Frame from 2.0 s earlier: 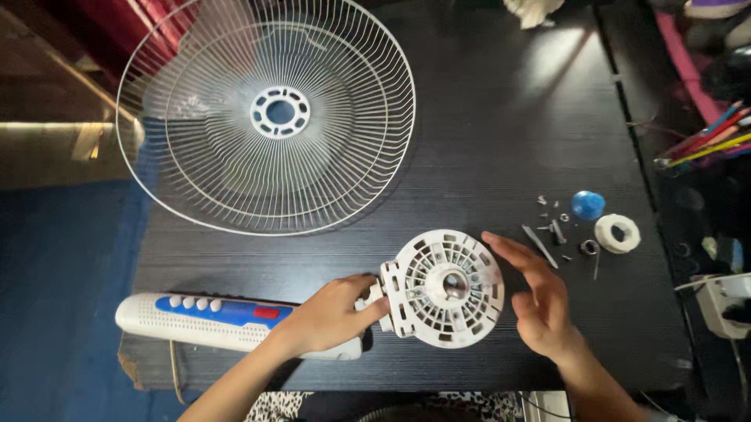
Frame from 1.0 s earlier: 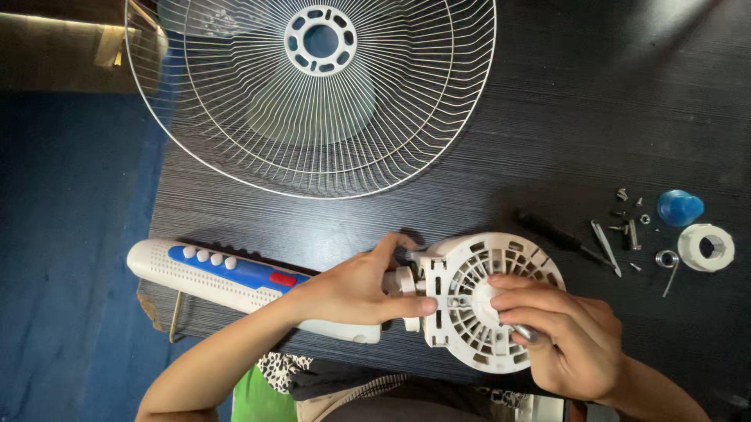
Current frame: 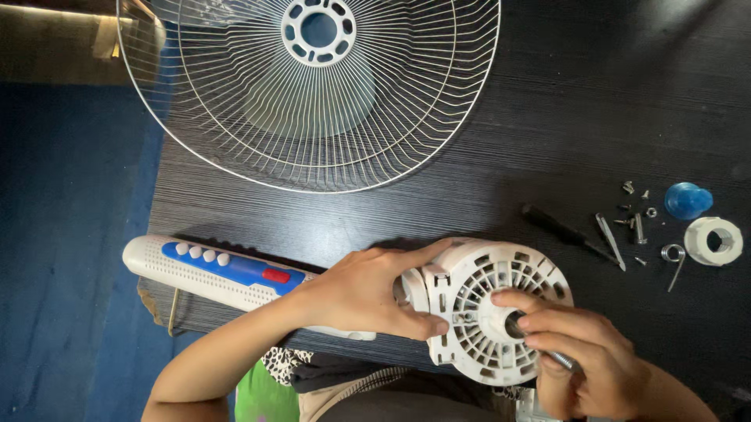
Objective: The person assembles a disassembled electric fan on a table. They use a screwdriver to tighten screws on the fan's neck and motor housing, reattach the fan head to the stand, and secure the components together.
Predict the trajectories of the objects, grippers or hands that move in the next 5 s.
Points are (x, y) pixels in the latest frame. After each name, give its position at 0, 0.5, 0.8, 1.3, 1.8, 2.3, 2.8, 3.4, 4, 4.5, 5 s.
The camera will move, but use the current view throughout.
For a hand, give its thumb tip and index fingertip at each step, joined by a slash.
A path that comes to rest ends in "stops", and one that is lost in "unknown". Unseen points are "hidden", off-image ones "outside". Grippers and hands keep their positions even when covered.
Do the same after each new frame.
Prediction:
black-handled screwdriver: (563, 231) (563, 231) (563, 231) (563, 231) (563, 231) (563, 231) (563, 231) (563, 231) (544, 217) outside (560, 344)
small silver screw: (629, 184) (629, 184) (629, 184) (629, 184) (635, 190) (603, 224) (467, 315) (457, 317) (456, 310) stops
left hand: (437, 336)/(446, 241) (433, 339)/(451, 245) (432, 335)/(451, 245) (435, 328)/(450, 242) (433, 326)/(448, 241) (433, 330)/(448, 244) (433, 331)/(447, 245) (430, 330)/(447, 244) (429, 324)/(447, 244) stops
right hand: (546, 343)/(539, 337) (545, 345)/(535, 339) (564, 365)/(544, 329) (638, 195)/(645, 190) (634, 196)/(642, 196) (614, 225)/(619, 218) (486, 317)/(466, 309) (470, 331)/(470, 323) (554, 225)/(558, 192) (745, 284)/outside (582, 354)/(602, 302)

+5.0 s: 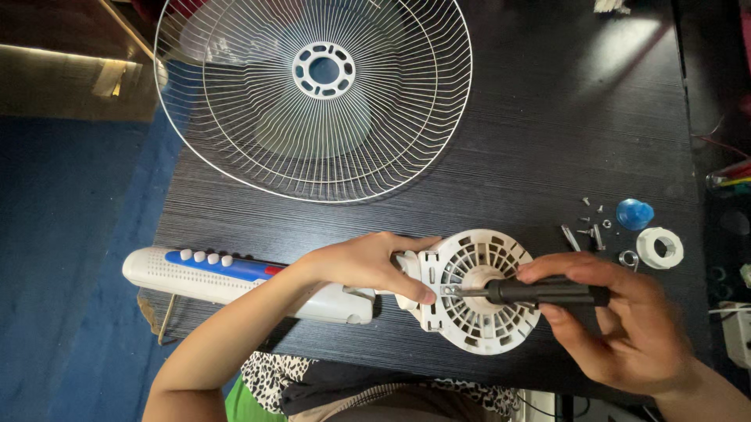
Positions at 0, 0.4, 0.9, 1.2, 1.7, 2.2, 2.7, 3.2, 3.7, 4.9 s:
black-handled screwdriver: (534, 293) (532, 295) (505, 302) (488, 296) (500, 297) (493, 304) (488, 306) (478, 301) (495, 306) (477, 300)
right hand: (553, 316)/(563, 263) (547, 316)/(557, 270) (525, 340)/(524, 285) (523, 333)/(514, 303) (515, 337)/(532, 293) (521, 353)/(519, 313) (487, 353)/(501, 311) (507, 339)/(504, 317) (495, 347)/(494, 318) (507, 328)/(512, 291)

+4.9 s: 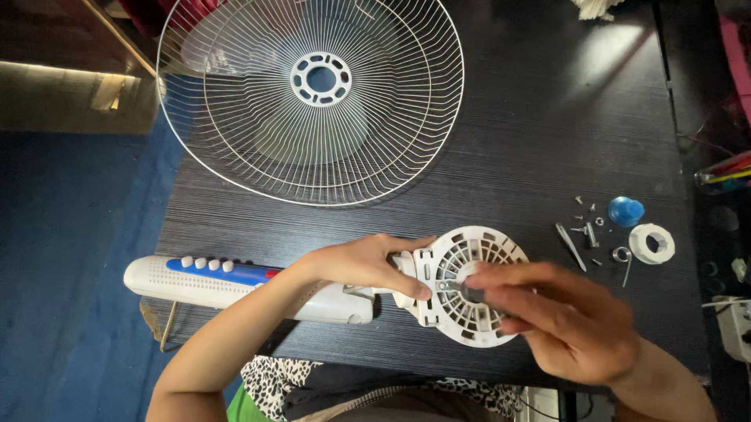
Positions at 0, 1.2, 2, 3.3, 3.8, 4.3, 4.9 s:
white fan motor housing with stand: (467, 286) (469, 284) (470, 280) (479, 301) (478, 306) stops
black-handled screwdriver: (474, 292) (483, 289) (589, 212) (516, 283) (508, 301) (563, 288) (523, 276)
small silver screw: (578, 218) (578, 218) hidden (488, 274) stops
left hand: (421, 297)/(430, 244) (424, 294)/(434, 240) (435, 279)/(430, 231) (434, 281)/(442, 249) (431, 279)/(445, 248) (427, 275)/(440, 253) (429, 275)/(442, 254)
right hand: (504, 319)/(506, 282) (484, 299)/(497, 255) (574, 205)/(580, 199) (506, 303)/(492, 276) (512, 318)/(491, 286) (709, 302)/(666, 322) (609, 265)/(586, 288)

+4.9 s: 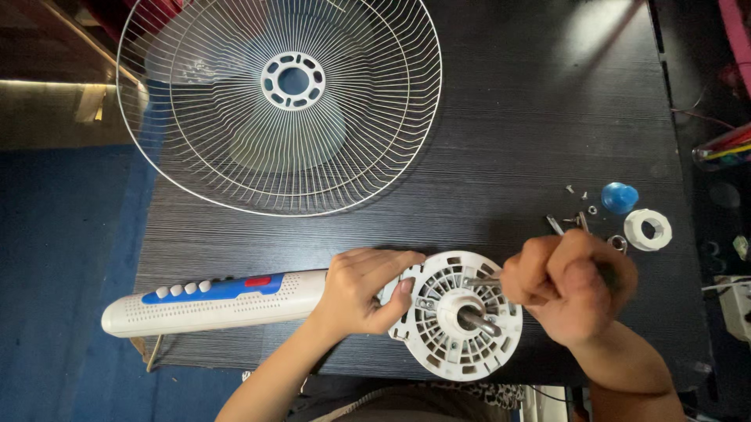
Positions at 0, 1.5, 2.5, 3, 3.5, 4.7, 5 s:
white fan motor housing with stand: (458, 314) (455, 329) (459, 332) (459, 328) (460, 322) (450, 326) (443, 316)
black-handled screwdriver: (500, 281) (519, 297) (527, 299) (520, 296) (521, 290) (632, 272) (660, 154)
left hand: (406, 282)/(419, 260) (487, 313)/(510, 282) (492, 319)/(519, 279) (496, 304)/(518, 270) (502, 305)/(519, 271) (455, 372)/(496, 256) (439, 391)/(465, 275)
right hand: (586, 268)/(565, 290) (491, 298)/(554, 287) (486, 325)/(546, 275) (497, 323)/(542, 266) (518, 307)/(525, 255) (598, 241)/(620, 212) (630, 140)/(643, 144)

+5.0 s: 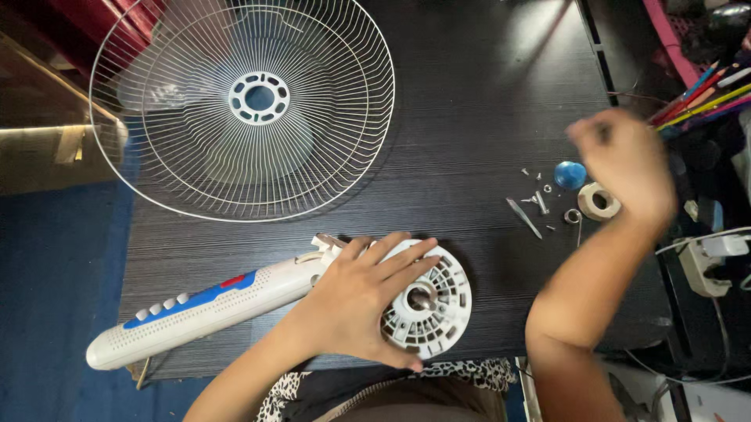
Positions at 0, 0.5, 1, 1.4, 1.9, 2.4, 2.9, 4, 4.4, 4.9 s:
white fan motor housing with stand: (417, 298) (406, 247) (412, 254) (412, 249) (414, 256) (415, 257) (400, 243) (411, 256) (411, 249) (413, 247)
black-handled screwdriver: (601, 134) (605, 194) (520, 203) (493, 230) (481, 231) (483, 226) (505, 224) (464, 220) (490, 222) (489, 232)
small silver screw: (524, 171) (525, 174) (462, 200) (442, 227) (434, 236) (439, 238) (422, 229) hidden hidden hidden
left hand: (420, 370)/(433, 257) (450, 297)/(382, 222) (443, 316)/(387, 232) (419, 331)/(374, 240) (409, 319)/(372, 244) (409, 317)/(374, 246) (405, 319)/(373, 214) (433, 244)/(427, 193) (456, 239)/(475, 210) (454, 245)/(479, 221)
right hand: (573, 123)/(586, 127) (525, 174)/(537, 176) (483, 218)/(477, 202) (457, 247)/(451, 232) (456, 254)/(444, 247) (459, 253)/(442, 247) (619, 181)/(576, 227) (449, 224)/(462, 225) (458, 253)/(490, 186) (497, 258)/(496, 215)

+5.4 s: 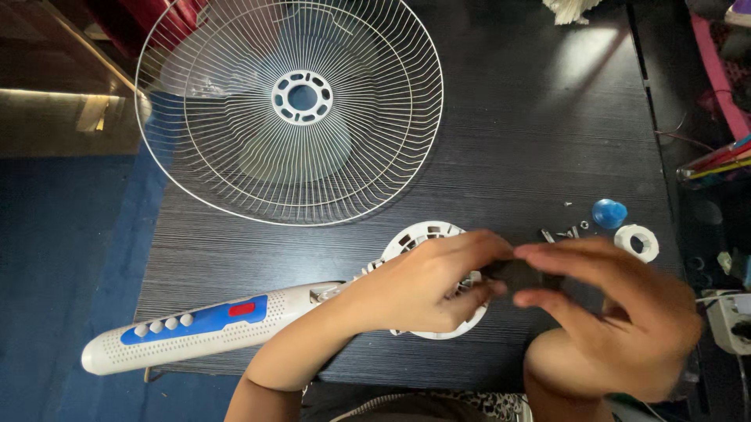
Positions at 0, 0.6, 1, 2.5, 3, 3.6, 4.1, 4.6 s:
black-handled screwdriver: (521, 274) (516, 281) (503, 274) (580, 218) (507, 308) (507, 308) (505, 320) (506, 316)
small silver screw: (568, 204) (568, 204) (568, 204) (557, 207) (457, 302) (452, 307) stops
left hand: (494, 294)/(509, 259) (496, 291)/(498, 266) (494, 284)/(492, 261) (429, 354)/(435, 248) (435, 348)/(426, 253) (435, 345)/(425, 254) stops
right hand: (513, 296)/(535, 236) (495, 314)/(513, 271) (488, 297)/(506, 262) (561, 204)/(562, 202) (468, 320)/(463, 299) (473, 331)/(471, 301) (647, 338)/(589, 363) (633, 314)/(578, 351)

